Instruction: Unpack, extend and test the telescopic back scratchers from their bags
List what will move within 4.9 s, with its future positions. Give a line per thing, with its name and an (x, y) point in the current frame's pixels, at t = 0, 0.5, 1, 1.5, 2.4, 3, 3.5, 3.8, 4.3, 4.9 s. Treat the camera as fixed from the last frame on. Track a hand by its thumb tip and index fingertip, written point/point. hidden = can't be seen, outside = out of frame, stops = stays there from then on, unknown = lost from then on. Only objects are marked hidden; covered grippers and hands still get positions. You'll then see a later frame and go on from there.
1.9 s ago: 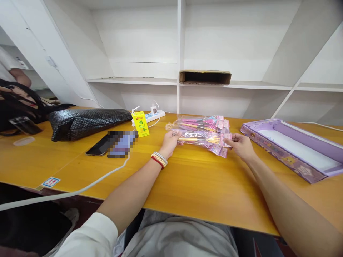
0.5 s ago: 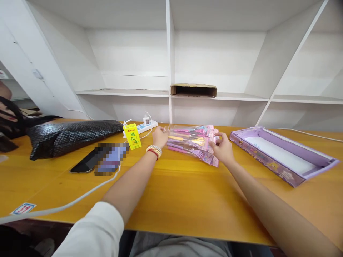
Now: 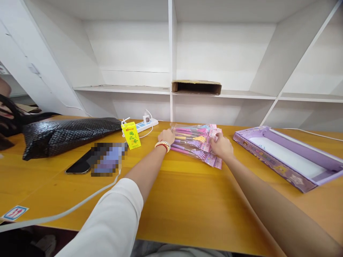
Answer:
left hand: (175, 129)/(171, 133) (174, 153)/(170, 155) (173, 158)/(169, 159) (173, 158)/(169, 159) (173, 159)/(169, 160) (173, 159)/(169, 160) (173, 159)/(169, 160) (173, 159)/(169, 160) (179, 160)/(179, 156) (194, 152)/(198, 142)
right hand: (212, 138)/(216, 136) (233, 151)/(232, 153) (225, 157)/(225, 158) (224, 158)/(225, 159) (222, 156)/(224, 158) (222, 157)/(224, 159) (222, 158)/(224, 159) (222, 158)/(224, 159) (215, 155)/(218, 151) (212, 158)/(210, 147)

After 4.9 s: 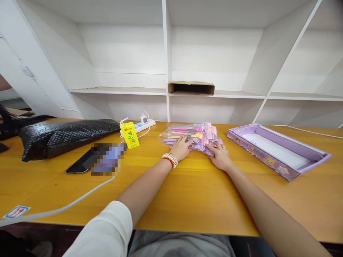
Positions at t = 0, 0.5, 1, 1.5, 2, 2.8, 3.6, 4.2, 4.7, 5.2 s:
yellow telescopic back scratcher: (186, 135) (186, 135) (192, 134) (189, 141) (185, 151) (185, 151) (184, 152) (184, 153) (186, 153) (186, 156)
clear plastic bag: (189, 135) (189, 135) (193, 134) (192, 141) (189, 150) (189, 150) (189, 150) (190, 151) (191, 152) (190, 154)
pink label card: (210, 135) (212, 133) (216, 132) (214, 139) (208, 144) (210, 143) (210, 144) (209, 146) (211, 146) (213, 147)
left hand: (191, 149)/(194, 140) (194, 150)/(194, 137) (174, 152)/(173, 140) (180, 155)/(175, 136) (176, 156)/(174, 151) (177, 160)/(168, 157) stops
right hand: (207, 154)/(205, 144) (213, 134)/(215, 137) (217, 134)/(219, 134) (213, 141)/(213, 140) (211, 142)/(208, 144) (214, 141)/(212, 142) (220, 138)/(224, 135) (211, 146)/(212, 145) unknown

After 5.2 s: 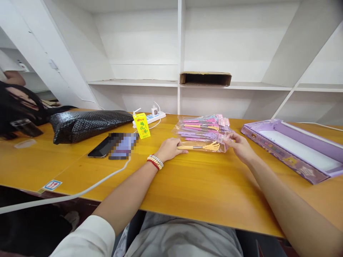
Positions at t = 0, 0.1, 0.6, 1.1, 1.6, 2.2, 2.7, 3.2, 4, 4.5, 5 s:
yellow telescopic back scratcher: (198, 147) (197, 146) (196, 144) (193, 142) (196, 150) (198, 145) (199, 144) (198, 139) (193, 141) (192, 142) (197, 163)
clear plastic bag: (203, 146) (202, 145) (203, 142) (199, 140) (209, 150) (212, 147) (212, 145) (210, 142) (213, 143) (222, 128) (201, 145)
pink label card: (226, 141) (227, 140) (227, 138) (257, 156) stops
left hand: (188, 152)/(178, 149) (188, 151)/(178, 148) (186, 148)/(177, 147) (185, 147)/(175, 147) (195, 155)/(185, 149) (186, 144)/(188, 144) (188, 145)/(191, 143) (177, 134)/(176, 141) (178, 142)/(181, 136) (183, 144)/(175, 149) (192, 162)/(183, 158)
right hand: (223, 139)/(224, 139) (224, 137)/(225, 139) (234, 133)/(235, 136) (255, 150)/(256, 148) (205, 154)/(203, 144) (216, 149)/(210, 145) (218, 146)/(212, 144) (216, 145)/(213, 142) (220, 144)/(217, 142) (230, 137)/(232, 128) (206, 150)/(203, 143)

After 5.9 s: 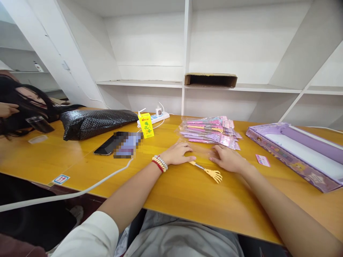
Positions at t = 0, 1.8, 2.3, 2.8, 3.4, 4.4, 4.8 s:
yellow telescopic back scratcher: (202, 168) (201, 166) (201, 158) (202, 154) (199, 156) (192, 151) (194, 151)
left hand: (196, 159)/(194, 153) (195, 166)/(194, 159) (195, 159)/(194, 157) (198, 155)/(199, 152) (204, 161)/(201, 159) (198, 156)/(186, 152) (193, 153)/(183, 151)

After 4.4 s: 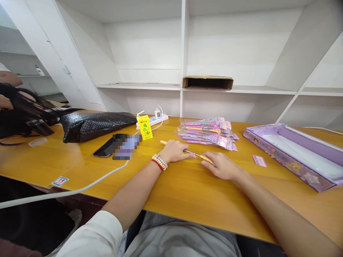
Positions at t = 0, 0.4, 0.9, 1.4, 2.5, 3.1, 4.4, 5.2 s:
yellow telescopic back scratcher: (190, 152) (191, 153) (194, 154) (193, 151) (213, 148) (217, 141) (259, 154) (260, 152)
left hand: (196, 157)/(184, 153) (191, 154)/(182, 152) (194, 155)/(186, 154) (189, 151)/(179, 151) (171, 139)/(164, 146) (177, 143)/(168, 147) (210, 159)/(201, 159) (204, 159)/(199, 161)
right hand: (204, 162)/(202, 160) (206, 161)/(204, 160) (209, 158)/(209, 163) (213, 157)/(210, 159) unknown

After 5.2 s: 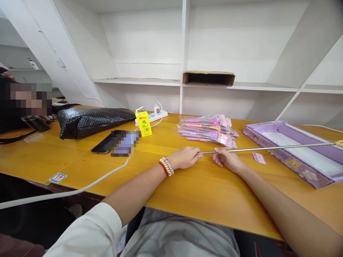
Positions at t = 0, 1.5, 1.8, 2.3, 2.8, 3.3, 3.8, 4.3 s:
yellow telescopic back scratcher: (260, 148) (265, 127) (265, 126) (263, 127) (263, 125) (271, 126) (271, 127) (266, 124)
left hand: (204, 156)/(198, 157) (216, 156)/(208, 151) (216, 154)/(205, 153) (215, 155)/(205, 151) (214, 158)/(204, 147) (214, 155)/(204, 152) (215, 153)/(205, 151) (213, 154)/(208, 152)
right hand: (214, 149)/(214, 160) (216, 137)/(225, 145) (215, 139)/(225, 144) (217, 138)/(224, 145) (214, 137)/(218, 142) (213, 137)/(225, 144) (217, 136)/(226, 143) (214, 136)/(224, 142)

